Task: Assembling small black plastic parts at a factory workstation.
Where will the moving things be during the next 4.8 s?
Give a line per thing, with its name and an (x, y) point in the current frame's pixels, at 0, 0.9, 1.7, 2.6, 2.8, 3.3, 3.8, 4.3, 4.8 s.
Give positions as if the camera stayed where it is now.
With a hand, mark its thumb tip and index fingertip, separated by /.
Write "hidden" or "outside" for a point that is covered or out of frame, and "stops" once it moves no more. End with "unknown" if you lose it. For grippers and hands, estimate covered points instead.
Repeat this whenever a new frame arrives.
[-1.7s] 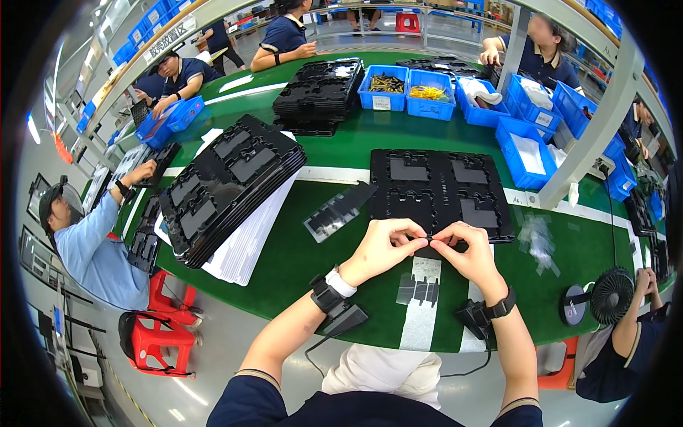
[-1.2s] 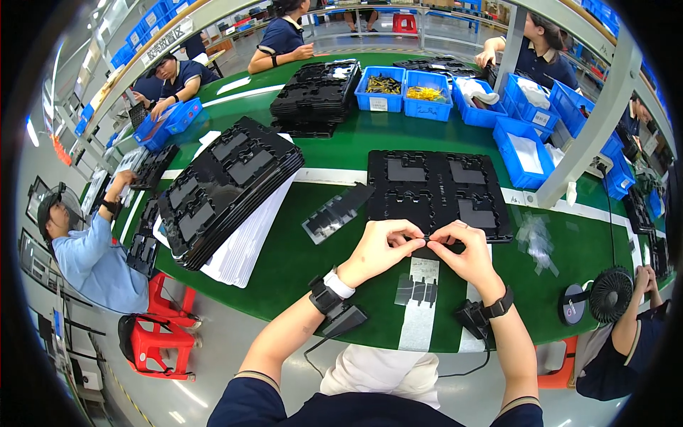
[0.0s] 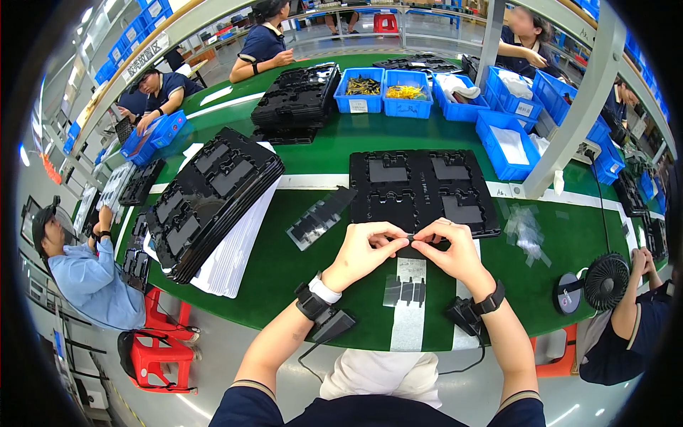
black L-shaped plastic part: (411, 249) (409, 248) (410, 249) (410, 248) (410, 244) (426, 258) (427, 269) stops
left hand: (403, 243)/(404, 237) (402, 242)/(402, 235) (402, 242)/(402, 236) (403, 241)/(403, 236) (403, 237)/(402, 231) (408, 249)/(411, 255) (412, 257)/(416, 263) stops
right hand: (416, 245)/(418, 239) (415, 243)/(417, 237) (415, 242)/(416, 237) (415, 242)/(415, 237) (414, 246)/(415, 222) (430, 241)/(423, 227) (429, 244)/(428, 236) (433, 243)/(416, 223) (431, 244)/(412, 231)

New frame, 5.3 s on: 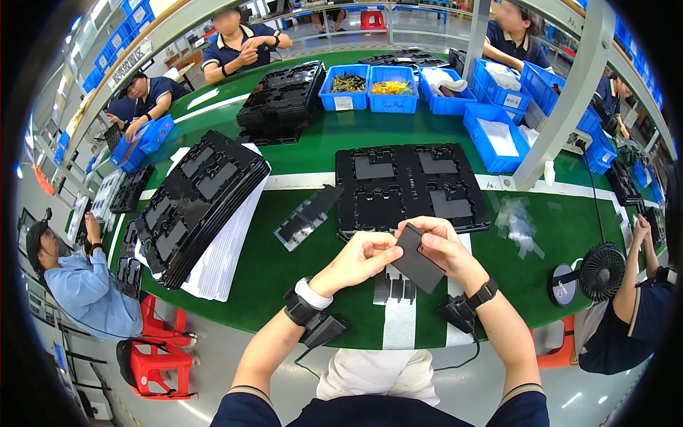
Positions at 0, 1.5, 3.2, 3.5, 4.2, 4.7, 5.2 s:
black L-shaped plastic part: (417, 262) (396, 246) (395, 245) (395, 245) (409, 252) (411, 264) (411, 271)
left hand: (401, 252)/(404, 258) (387, 241)/(386, 233) (388, 238)/(387, 232) (387, 237)/(387, 232) (393, 244)/(395, 247) (397, 252)/(405, 256) (398, 256)/(404, 266)
right hand: (422, 237)/(399, 227) (400, 243)/(402, 236) (400, 239)/(403, 234) (400, 239)/(403, 236) (414, 238)/(404, 217) (415, 242)/(408, 229) (416, 249)/(410, 234)

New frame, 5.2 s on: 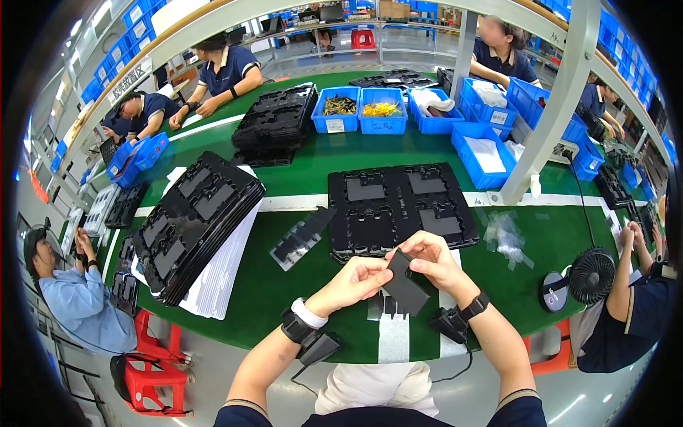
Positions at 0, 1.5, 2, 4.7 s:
black L-shaped plastic part: (403, 286) (408, 280) (413, 281) (432, 297)
left hand: (391, 272)/(397, 282) (395, 268)/(402, 273) (395, 271)/(399, 272) (392, 298)/(391, 285)
right hand: (408, 265)/(401, 250) (412, 260)/(393, 245) (417, 278)/(407, 250) (442, 326)/(417, 293)

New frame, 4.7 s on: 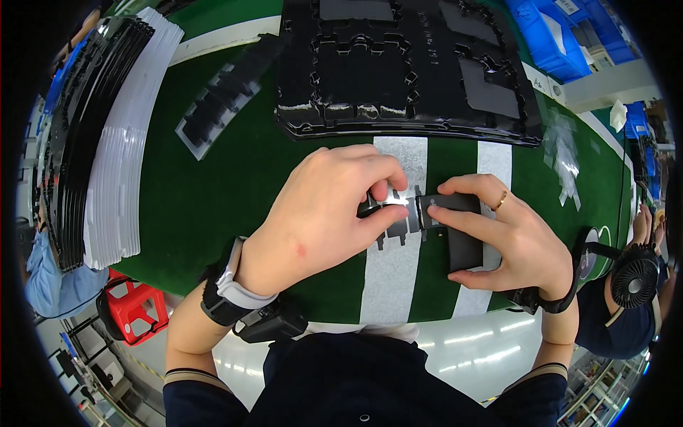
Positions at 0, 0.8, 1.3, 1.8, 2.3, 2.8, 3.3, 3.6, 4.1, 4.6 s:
black L-shaped plastic part: (459, 224) (397, 139) (374, 136) (378, 152) (373, 154) (379, 150) (386, 166) (383, 161) (377, 160) (382, 149)
small clear film with black adhesive strips: (393, 217) (336, 75) (401, 82) (389, 90) (409, 71) (410, 67) (410, 87) (406, 73) (417, 65) (430, 57)
left hand: (392, 214)/(394, 190) (383, 129)/(379, 115) (376, 139)/(369, 119) (378, 138)/(374, 114) (378, 136)/(373, 109) (382, 140)/(374, 110) (389, 148)/(382, 120) (380, 140)/(376, 114) (369, 124)/(376, 109) (372, 138)/(385, 108)
right hand: (462, 273)/(438, 216) (376, 186)/(416, 59) (407, 135)/(403, 116) (412, 130)/(400, 116) (419, 125)/(410, 121) (421, 129)/(415, 119) (421, 128)/(408, 130) (403, 136)/(409, 146) (396, 146)/(419, 159) (399, 141)/(417, 151)

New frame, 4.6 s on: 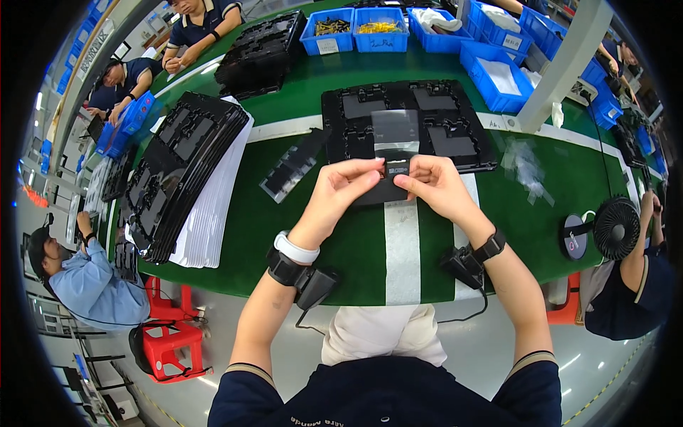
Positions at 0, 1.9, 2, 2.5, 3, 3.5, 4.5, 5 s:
black L-shaped plastic part: (387, 187) (378, 180) (379, 179) (377, 181) (378, 177) (376, 182) (387, 208) (397, 186)
small clear film with black adhesive strips: (395, 131) (412, 145) (413, 145) hidden hidden hidden hidden hidden
left hand: (379, 179)/(385, 163) (378, 167)/(381, 169) (377, 167)/(381, 169) (374, 167)/(378, 170) (375, 164)/(380, 165) (381, 170)/(382, 169) (389, 174)/(397, 192) (388, 173)/(391, 170)
right hand: (396, 182)/(410, 187) (408, 174)/(404, 155) (407, 175)/(404, 155) (405, 176)/(393, 151) (414, 168)/(406, 152) (412, 168)/(405, 172) (413, 197)/(402, 173) (407, 174)/(403, 151)

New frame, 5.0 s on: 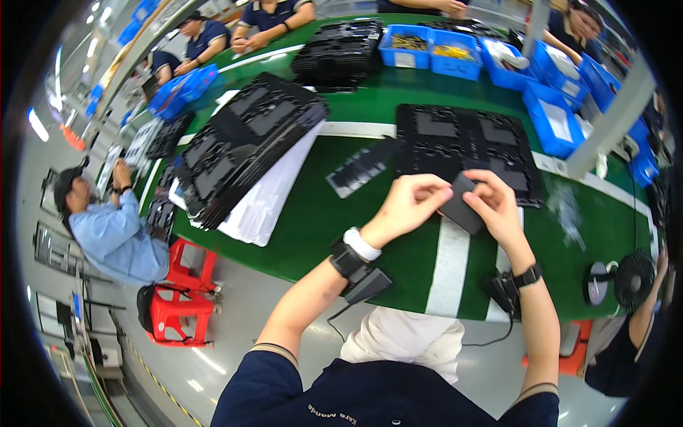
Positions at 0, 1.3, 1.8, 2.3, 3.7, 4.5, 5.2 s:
black L-shaped plastic part: (462, 206) (417, 160) (435, 168) stops
small clear film with black adhesive strips: hidden hidden hidden hidden hidden (438, 182) (440, 201)
left hand: (450, 194)/(451, 192) (403, 155)/(390, 142) (406, 178)/(405, 152) (432, 213)/(426, 172) (440, 194)/(441, 190) (428, 188)/(424, 168) (434, 198)/(435, 193)
right hand: (465, 198)/(465, 177) (483, 181)/(484, 168) (477, 191)/(473, 179) (468, 199)/(467, 181) (476, 186)/(476, 182) (455, 198)/(461, 181) (453, 202)/(454, 174)

